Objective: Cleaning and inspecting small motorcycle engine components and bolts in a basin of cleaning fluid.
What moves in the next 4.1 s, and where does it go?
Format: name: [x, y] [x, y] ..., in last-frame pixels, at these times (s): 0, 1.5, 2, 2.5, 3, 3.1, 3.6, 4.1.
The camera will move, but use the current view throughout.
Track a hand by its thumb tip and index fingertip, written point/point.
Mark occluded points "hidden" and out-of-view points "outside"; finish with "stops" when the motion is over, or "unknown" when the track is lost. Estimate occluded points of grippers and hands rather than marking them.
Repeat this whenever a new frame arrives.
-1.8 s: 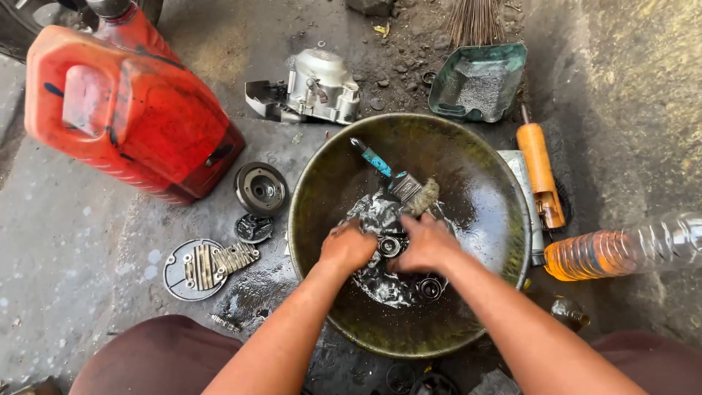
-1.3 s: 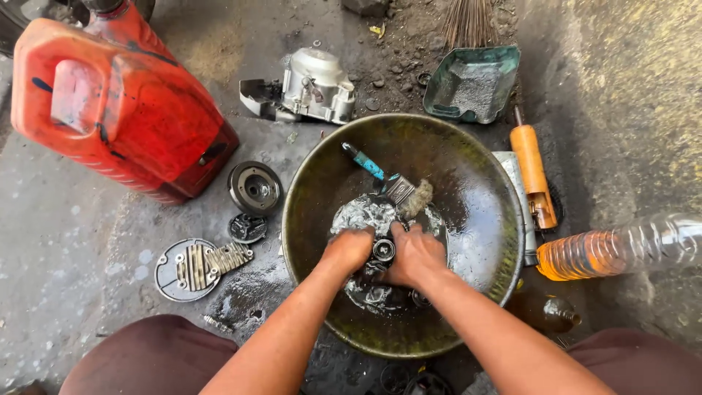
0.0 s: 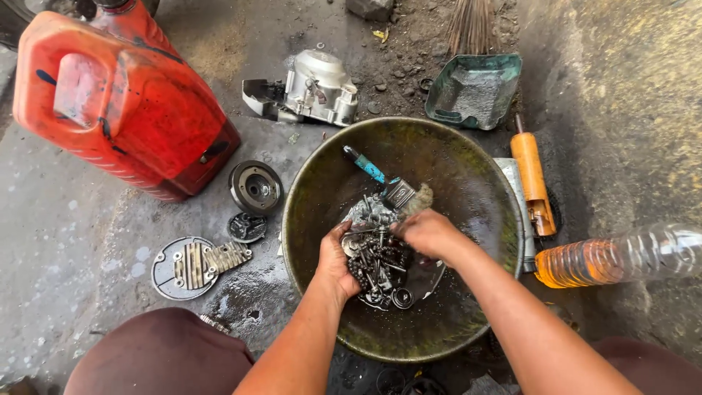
bunch of bolts and small engine parts: [373, 258] [353, 230] [363, 239] [368, 240] [353, 222] [344, 219] [345, 216] [351, 223]
left hand: [350, 218]/[374, 224] [317, 191]/[345, 188] [326, 206]/[353, 205] [355, 210]/[375, 211] [315, 196]/[344, 185] [309, 195]/[339, 182] [312, 193]/[342, 185] [316, 196]/[345, 188]
right hand: [395, 225]/[406, 227] [398, 282]/[390, 252] [421, 229]/[424, 219] [387, 233]/[381, 216] [374, 282]/[388, 240] [368, 290]/[377, 248] [388, 308]/[386, 256] [391, 295]/[382, 259]

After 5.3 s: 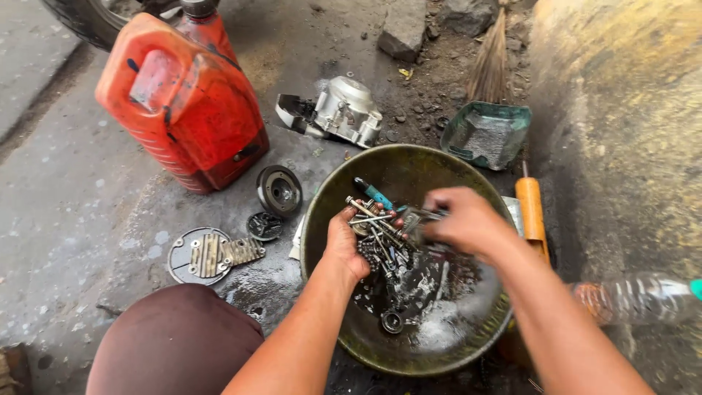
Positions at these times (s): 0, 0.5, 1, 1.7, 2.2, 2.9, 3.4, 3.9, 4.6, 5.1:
bunch of bolts and small engine parts: [380, 236] [376, 239] [381, 237] [376, 216] [360, 211] [367, 214] [374, 214] [373, 215] [375, 232] [378, 235]
small brown bottle of cleaning fluid: [533, 351] [533, 351] [533, 351] [533, 351] [533, 351] [519, 342] outside [587, 312] [434, 387] [445, 384]
left hand: [354, 207]/[380, 205] [361, 203]/[382, 207] [364, 208]/[386, 211] [348, 189]/[375, 185] [333, 186]/[354, 180] [342, 190]/[368, 185] [345, 189]/[371, 185] [349, 184]/[371, 186] [356, 200]/[382, 201] [359, 205]/[384, 206]
right hand: [427, 234]/[434, 225] [380, 230]/[378, 213] [395, 241]/[384, 214] [576, 138]/[566, 126] [452, 246]/[446, 227] [535, 347]/[549, 334] outside unknown

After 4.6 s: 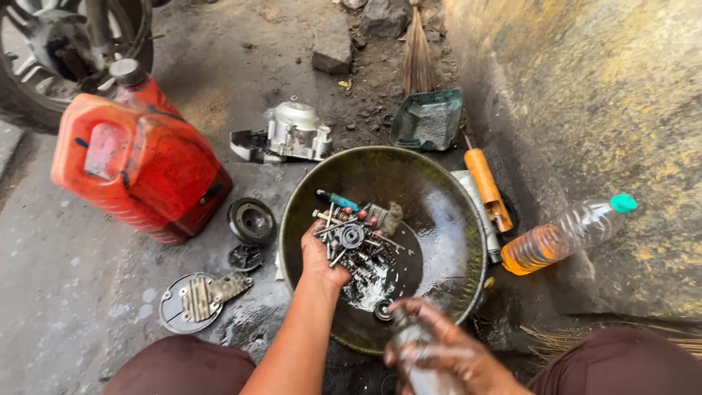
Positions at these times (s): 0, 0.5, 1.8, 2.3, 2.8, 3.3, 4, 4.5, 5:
small brown bottle of cleaning fluid: [426, 357] [435, 352] [427, 344] [443, 365] [403, 356] [439, 353] [411, 334] [411, 341] [431, 340]
left hand: [326, 214]/[349, 208] [330, 217]/[352, 212] [337, 211]/[361, 207] [333, 211]/[357, 205] [336, 215]/[361, 206] [332, 210]/[355, 203] [337, 209]/[363, 202] [336, 206]/[364, 197] [339, 211]/[362, 203]
right hand: [422, 348]/[399, 299] [423, 350]/[406, 302] [396, 340]/[387, 296] [424, 348]/[412, 300] [387, 328]/[379, 283] [402, 346]/[392, 301] [394, 295]/[386, 257] [387, 316]/[380, 272] [394, 324]/[388, 283]

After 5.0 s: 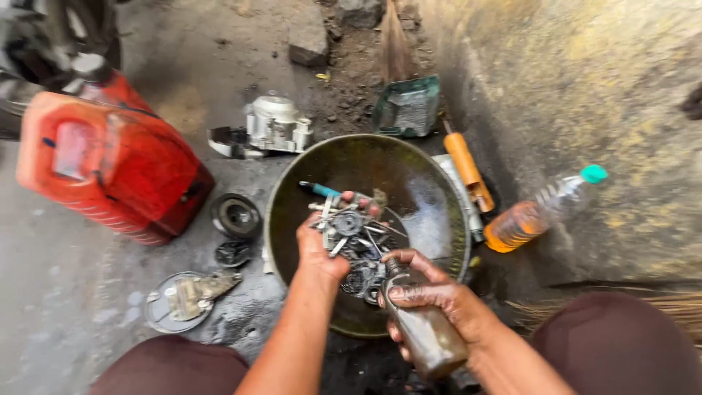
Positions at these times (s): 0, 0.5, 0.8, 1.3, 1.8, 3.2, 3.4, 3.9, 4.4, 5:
bunch of bolts and small engine parts: [349, 227] [352, 228] [348, 223] [355, 223] [352, 224] [337, 213] [336, 209] [339, 214] [345, 209] [335, 204]
small brown bottle of cleaning fluid: [422, 321] [402, 338] [417, 315] [420, 329] [400, 346] [487, 279] [495, 283] stops
left hand: [324, 205]/[347, 195] [332, 205]/[356, 196] [327, 205]/[348, 194] [330, 202]/[353, 193] [330, 206]/[355, 195] [310, 196]/[334, 180] [309, 192]/[332, 176] [311, 194]/[337, 181] [317, 193]/[342, 176] [311, 185]/[336, 168]
right hand: [386, 310]/[377, 272] [380, 298]/[373, 260] [384, 315]/[374, 276] [394, 296]/[387, 257] [379, 322]/[374, 278] [498, 282]/[503, 254] [498, 275]/[506, 249] [485, 257]/[501, 235] [480, 232]/[497, 220] [469, 228]/[486, 216]

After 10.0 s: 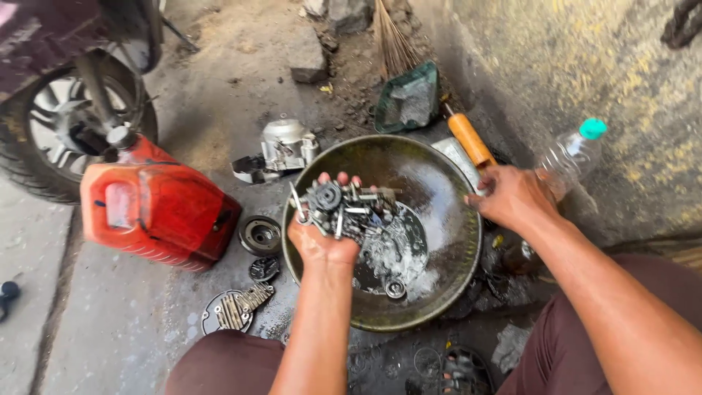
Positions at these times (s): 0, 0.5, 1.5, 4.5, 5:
bunch of bolts and small engine parts: [338, 206] [336, 213] [346, 212] outside outside
left hand: [307, 194]/[325, 177] [307, 200]/[324, 179] [318, 199]/[338, 175] outside outside

